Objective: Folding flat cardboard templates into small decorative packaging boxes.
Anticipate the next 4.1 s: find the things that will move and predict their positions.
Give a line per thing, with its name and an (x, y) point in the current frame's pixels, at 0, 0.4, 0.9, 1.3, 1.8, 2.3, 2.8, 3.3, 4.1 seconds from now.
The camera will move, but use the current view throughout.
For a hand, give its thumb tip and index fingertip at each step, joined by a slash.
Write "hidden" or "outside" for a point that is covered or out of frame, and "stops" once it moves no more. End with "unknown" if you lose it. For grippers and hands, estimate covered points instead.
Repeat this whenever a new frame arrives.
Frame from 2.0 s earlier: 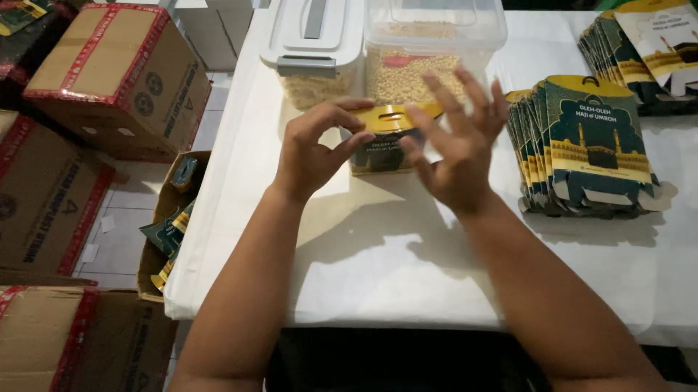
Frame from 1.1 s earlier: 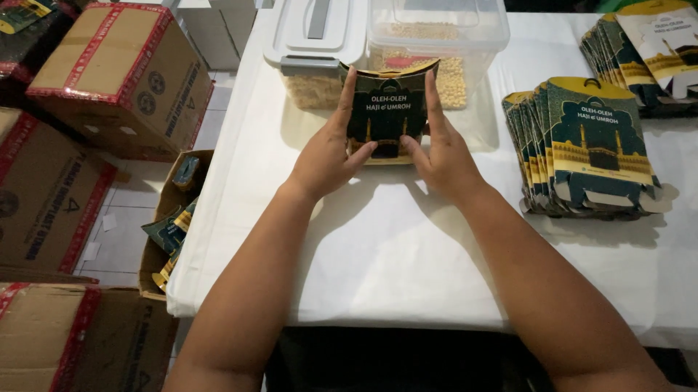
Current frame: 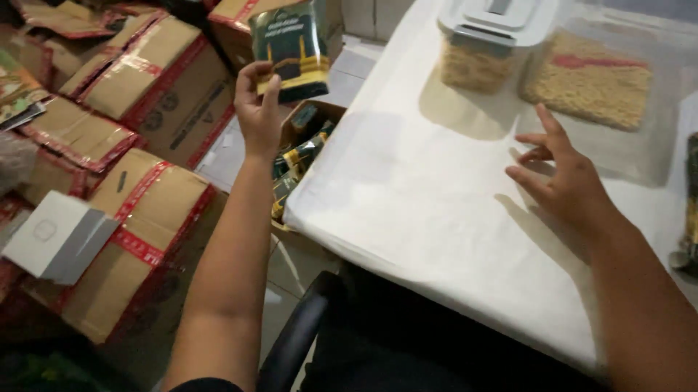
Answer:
green and gold cardboard gift box: (290, 50) (297, 131) hidden hidden hidden hidden hidden hidden hidden
green and gold cardboard gift box: outside outside outside outside outside outside (670, 93) (571, 89) (576, 99)
left hand: (275, 78)/(272, 68) (275, 117)/(268, 116) (399, 74)/(394, 47) (531, 141)/(534, 116) (524, 154)/(526, 133) (527, 151)/(526, 131) (470, 71)/(519, 109) (524, 92)/(530, 79) (557, 151)/(534, 55)
right hand: (512, 172)/(539, 105) (509, 180)/(516, 134) (509, 179)/(518, 135) (550, 152)/(557, 156) outside outside (696, 116)/outside (602, 126)/(611, 91) (593, 145)/(651, 82)

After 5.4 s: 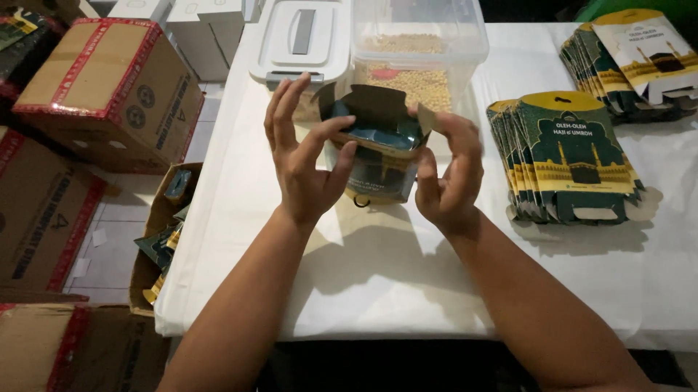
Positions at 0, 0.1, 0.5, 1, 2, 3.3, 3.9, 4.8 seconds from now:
green and gold cardboard gift box: (377, 147) (378, 146) (371, 141) (380, 142) (380, 140) (401, 139) (386, 144) (382, 135)
left hand: (351, 139)/(351, 119) (362, 138)/(358, 113) (395, 189)/(397, 156) (382, 176)/(378, 138) (376, 172)/(375, 161) (406, 198)/(396, 153) (387, 183)/(391, 164) (386, 177)/(380, 161)
right hand: (427, 153)/(442, 118) (418, 159)/(450, 118) (393, 184)/(408, 146) (394, 153)/(406, 144) (388, 169)/(380, 156) (404, 171)/(407, 153) (411, 161)/(413, 165) (388, 169)/(385, 158)

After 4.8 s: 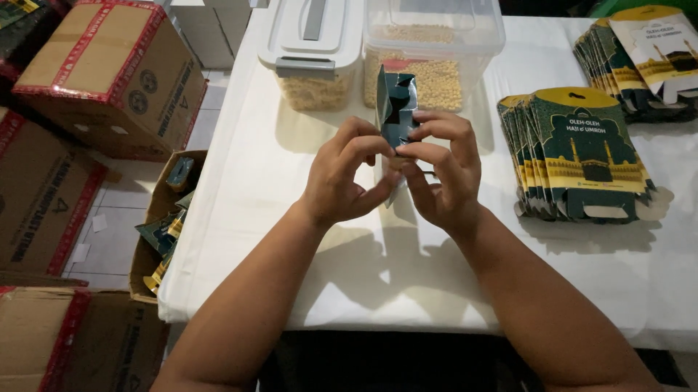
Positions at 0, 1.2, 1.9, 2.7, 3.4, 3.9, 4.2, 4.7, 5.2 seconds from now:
green and gold cardboard gift box: (397, 125) (413, 138) (414, 137) (393, 127) (386, 136) (379, 135) (382, 122) (394, 114) (385, 123)
left hand: (398, 168)/(394, 152) (390, 157)/(397, 137) (399, 156)/(396, 137) (389, 148)/(399, 129) (396, 155)/(395, 138) (393, 149)/(383, 141) (389, 144)/(380, 111) (373, 130)/(364, 106) (363, 125)/(336, 88)
right hand: (402, 159)/(399, 149) (396, 143)/(409, 143) (406, 142)/(414, 148) (423, 140)/(407, 114) (397, 146)/(397, 126) (385, 160)/(396, 123) (405, 140)/(412, 116) (425, 129)/(433, 101) (391, 163)/(415, 122)

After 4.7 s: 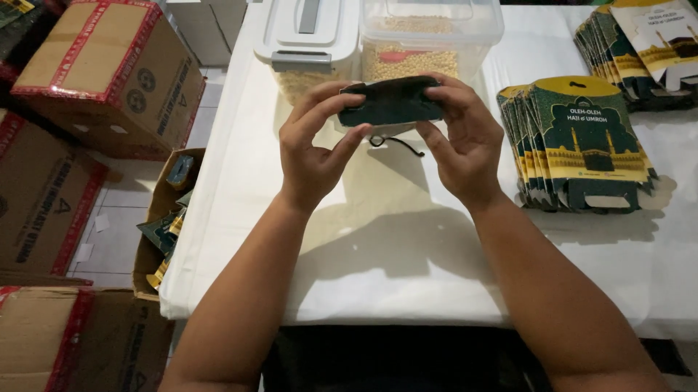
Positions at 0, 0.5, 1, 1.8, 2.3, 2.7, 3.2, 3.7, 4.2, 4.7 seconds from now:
green and gold cardboard gift box: (390, 107) (381, 116) (399, 148) (397, 141) (398, 140) (393, 121) (387, 131) (395, 141) (397, 136) (381, 74)
left hand: (368, 124)/(359, 99) (358, 118)/(331, 81) (408, 196)/(394, 139) (402, 176)/(379, 142) (402, 177)/(381, 143) (410, 186)/(391, 113) (386, 152)/(369, 103) (401, 182)/(373, 132) (406, 180)/(377, 123) (325, 103)/(293, 63)
right hand: (422, 122)/(429, 92) (388, 156)/(412, 114) (446, 176)/(415, 130) (397, 146)/(411, 97) (403, 146)/(411, 98) (399, 165)/(425, 86) (404, 155)/(430, 97) (395, 172)/(421, 130) (397, 166)/(423, 123) (406, 127)/(475, 63)

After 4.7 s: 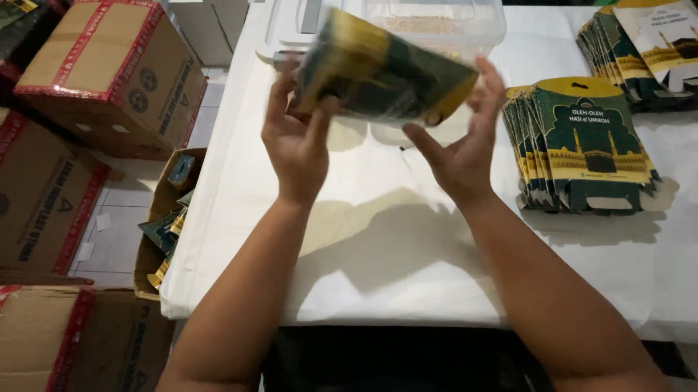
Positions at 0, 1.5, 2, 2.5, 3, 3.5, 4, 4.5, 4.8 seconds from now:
green and gold cardboard gift box: (384, 74) (374, 131) (381, 131) (383, 140) (382, 139) (387, 137) (386, 142) stops
left hand: (328, 102)/(296, 63) (386, 160)/(384, 85) (408, 169)/(349, 63) (352, 117)/(358, 76) (351, 120)/(366, 88) (385, 149)/(362, 89) (382, 141)/(362, 134) (375, 137)/(367, 130) (374, 133)/(366, 125)
right hand: (410, 127)/(478, 63) (420, 131)/(416, 128) (422, 134)/(421, 126) (412, 131)/(414, 109) (405, 132)/(420, 106) (397, 144)/(439, 85) (389, 142)/(412, 114) (411, 131)/(410, 114) (428, 127)/(424, 113)

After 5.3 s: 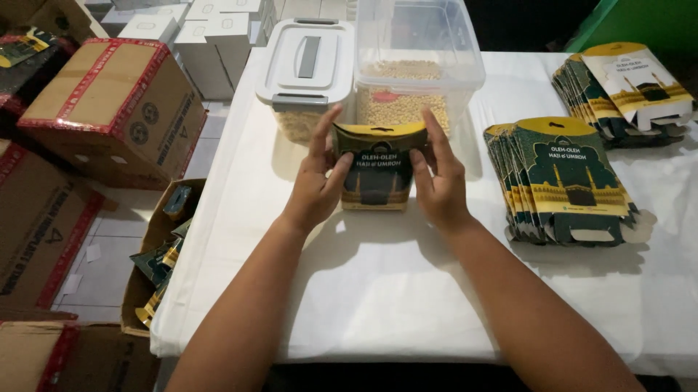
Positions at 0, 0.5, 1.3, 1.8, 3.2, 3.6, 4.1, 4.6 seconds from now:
green and gold cardboard gift box: (377, 167) (377, 155) (178, 169) (161, 247) stops
green and gold cardboard gift box: (573, 179) (573, 179) hidden hidden (580, 171) (576, 40) (356, 132) (369, 148)
left hand: (349, 156)/(337, 104) (356, 168)/(335, 107) (139, 210)/(131, 195) (111, 216)/(108, 213) (395, 200)/(394, 174) (373, 163)/(388, 166) (334, 134)/(336, 122) (388, 201)/(342, 112)
right hand: (420, 151)/(428, 109) (405, 157)/(422, 113) (376, 189)/(378, 153) (372, 203)/(366, 178) (548, 187)/(557, 178) (619, 83)/(629, 62) (433, 137)/(439, 109) (399, 189)/(390, 125)

